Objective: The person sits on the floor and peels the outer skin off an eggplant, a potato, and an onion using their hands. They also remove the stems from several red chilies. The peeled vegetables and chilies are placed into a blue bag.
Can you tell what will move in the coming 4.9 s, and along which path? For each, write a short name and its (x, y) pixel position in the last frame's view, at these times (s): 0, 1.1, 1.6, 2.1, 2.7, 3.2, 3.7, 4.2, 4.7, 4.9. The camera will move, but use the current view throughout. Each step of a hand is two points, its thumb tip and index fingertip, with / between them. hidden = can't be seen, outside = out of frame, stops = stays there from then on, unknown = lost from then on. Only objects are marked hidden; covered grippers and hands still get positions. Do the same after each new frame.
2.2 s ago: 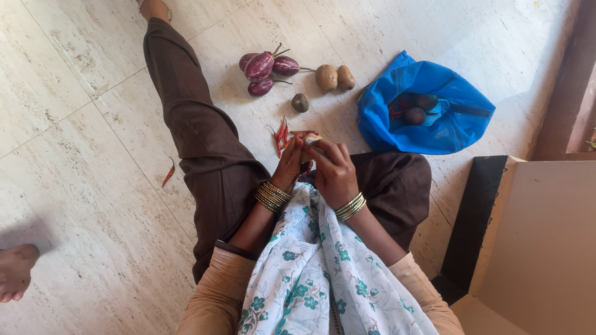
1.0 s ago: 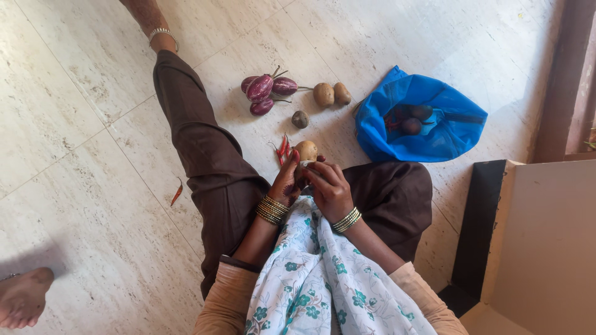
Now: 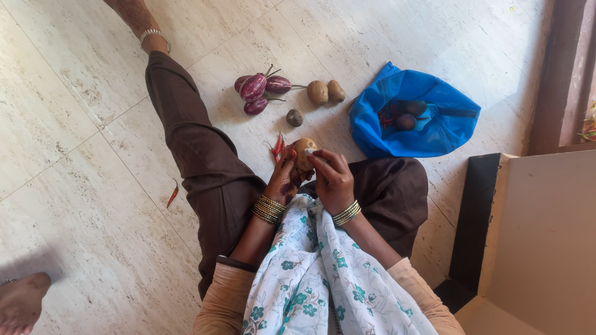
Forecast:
large brown potato: (304, 152) (305, 156) (300, 161) (296, 155) (300, 155) (299, 153) (306, 165) (308, 160) (302, 153) (306, 158)
small grey-white cloth: (309, 153) (312, 146) (312, 157) (298, 161) (295, 169) (300, 163) (317, 153) (319, 149) (310, 157) (317, 149)
right hand: (318, 167)/(309, 156) (318, 158)/(313, 149) (317, 162)/(313, 153) (309, 174)/(299, 164) (308, 184)/(294, 171) (311, 176)/(299, 165) (321, 157)/(317, 149) (323, 160)/(318, 151) (316, 166)/(310, 158) (320, 159)/(317, 151)

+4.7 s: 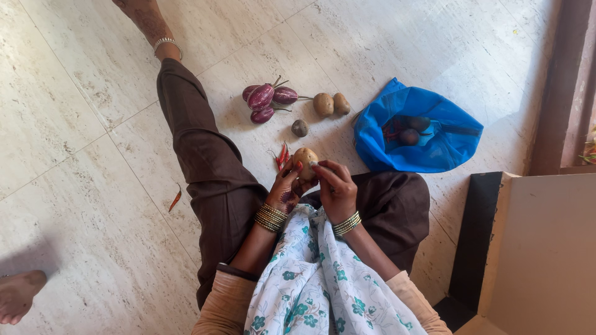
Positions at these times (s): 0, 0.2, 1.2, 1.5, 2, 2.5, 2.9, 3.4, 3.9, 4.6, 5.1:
large brown potato: (305, 161) (309, 166) (302, 166) (304, 174) (307, 174) (305, 164) (304, 160) (302, 158) (309, 162) (305, 157) (304, 157)
small grey-white cloth: (314, 166) (322, 158) (307, 167) (311, 162) (308, 165) (311, 164) (300, 171) (306, 165) (312, 160) (310, 167) (308, 165)
left hand: (298, 165)/(304, 154) (300, 166)/(307, 157) (299, 163)/(308, 155) (303, 171)/(310, 161) (306, 172)/(309, 162) (291, 157)/(309, 162) (289, 157)/(309, 158) (288, 157)/(308, 158) (298, 161)/(308, 155) stops
right hand: (320, 175)/(314, 166) (324, 168)/(322, 160) (316, 173)/(311, 165) (321, 169)/(315, 160) (320, 171)/(313, 164) (317, 173)/(312, 164) (312, 185)/(301, 173) (315, 178)/(306, 168) (320, 172)/(312, 162) (317, 179)/(310, 170) (315, 180)/(304, 169)

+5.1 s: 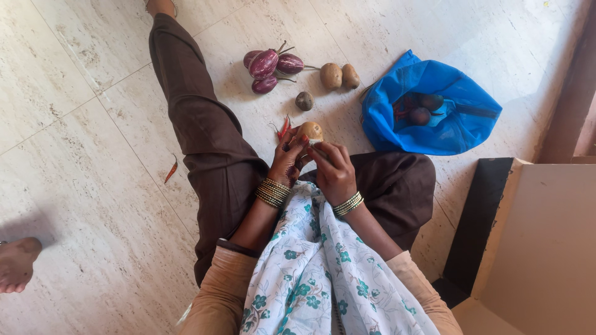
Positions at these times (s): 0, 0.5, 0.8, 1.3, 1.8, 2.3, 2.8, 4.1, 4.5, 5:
large brown potato: (310, 134) (317, 141) (314, 137) (306, 147) (313, 146) (310, 147) (308, 141) (340, 98) stops
small grey-white cloth: (315, 142) (326, 132) (312, 147) (322, 141) (322, 134) (319, 136) (327, 149) (419, 112) (414, 116) (424, 120)
left hand: (305, 137)/(305, 128) (303, 136)/(313, 129) (306, 137)/(313, 130) (297, 133)/(317, 137) (301, 137)/(319, 141) (303, 135)/(316, 139) (305, 136)/(308, 127) (398, 108)/(399, 104) (409, 113)/(403, 106) (387, 122)/(385, 119)
right hand: (321, 159)/(311, 147) (330, 144)/(326, 135) (317, 157)/(311, 148) (328, 145)/(326, 135) (325, 146)/(322, 136) (325, 148)/(321, 138) (323, 153)/(324, 144) (410, 119)/(418, 105) (413, 115)/(421, 109) (422, 117)/(434, 110)

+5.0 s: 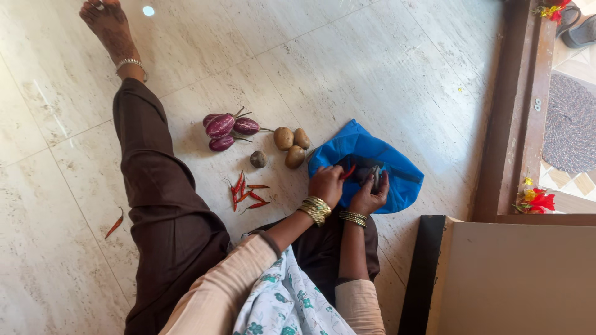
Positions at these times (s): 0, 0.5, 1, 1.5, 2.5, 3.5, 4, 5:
small grey-white cloth: (374, 178) (270, 203) (285, 202) (278, 205) (290, 200) (286, 208) (282, 209) (288, 203)
red chili: (349, 172) (280, 191) (278, 202) (285, 194) (286, 203) (290, 199) (274, 197) (285, 203)
left hand: (341, 178)/(340, 176) (272, 200)/(279, 191) (280, 208)/(285, 199) (280, 205)/(285, 195) (282, 208)/(288, 198) (284, 209)/(290, 199) (276, 196)/(274, 191) (285, 210)/(291, 204)
right hand: (373, 175)/(383, 169) (281, 212)/(277, 202) (288, 212)/(284, 203) (288, 213)/(283, 204) (294, 207)/(291, 198) (295, 213)/(289, 203) (291, 216)/(288, 208) (295, 213)/(290, 203)

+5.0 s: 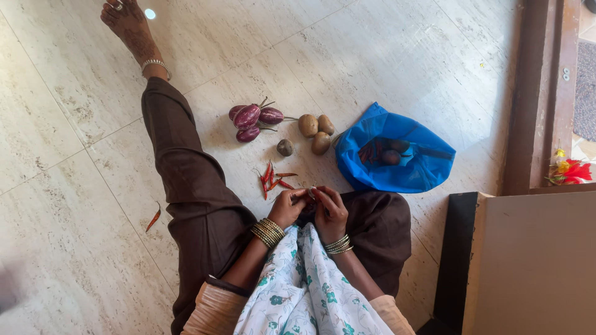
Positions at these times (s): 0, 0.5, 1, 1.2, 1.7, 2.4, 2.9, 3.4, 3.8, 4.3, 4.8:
small grey-white cloth: (313, 190) (317, 184) (308, 204) (292, 210) (300, 205) (312, 197) (354, 173) (359, 167) (362, 163) (366, 158) (304, 185)
red chili: (308, 192) (283, 183) (283, 183) (283, 183) (283, 183) (283, 183) (283, 183) (283, 183) (283, 183) hidden hidden
pink onion: (391, 156) (391, 156) (391, 156) (391, 156) (391, 156) (391, 156) (391, 156) (366, 162) (345, 167) (316, 174) (285, 182)
left hand: (308, 199)/(313, 193) (300, 198)/(296, 187) (317, 275)/(313, 271) (319, 271)/(313, 265) (310, 267)/(306, 266) (311, 223)/(310, 229) (315, 224)/(313, 220) (379, 138)/(374, 145) (380, 145)/(380, 146) (311, 163)/(319, 163) (284, 183)/(286, 174)
right hand: (321, 199)/(316, 190) (322, 191)/(320, 182) (310, 207)/(305, 199) (297, 213)/(291, 207) (292, 244)/(288, 242) (314, 200)/(310, 190) (357, 180)/(357, 168) (386, 149)/(388, 142) (378, 154)/(378, 145) (364, 159)/(365, 151) (310, 186)/(306, 174)

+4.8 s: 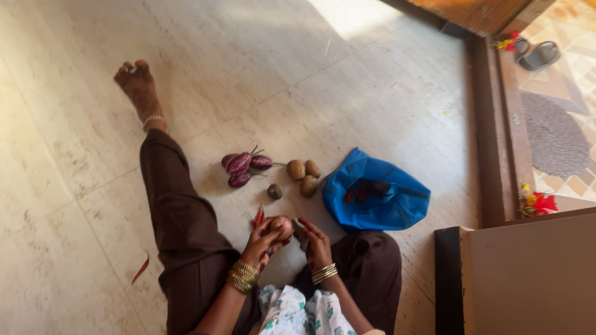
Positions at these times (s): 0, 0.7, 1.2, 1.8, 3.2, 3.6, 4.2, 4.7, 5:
small grey-white cloth: (299, 230) (295, 223) (291, 220) (291, 219) (286, 221) (281, 226) (288, 224) (291, 222) (278, 226)
left hand: (280, 229)/(281, 219) (284, 231)/(280, 216) (280, 226)/(282, 217) (280, 227)/(283, 219) (270, 221)/(276, 216) (268, 219)/(272, 214) (267, 219)/(276, 217) (274, 224)/(280, 220) (268, 219)/(272, 216)
right hand: (305, 230)/(300, 219) (299, 229)/(299, 219) (297, 230)/(294, 222) (297, 230)/(292, 222) (293, 232)/(289, 224) (292, 235)/(286, 228) (295, 232)/(290, 225) (296, 231)/(292, 222) (288, 236)/(282, 228)

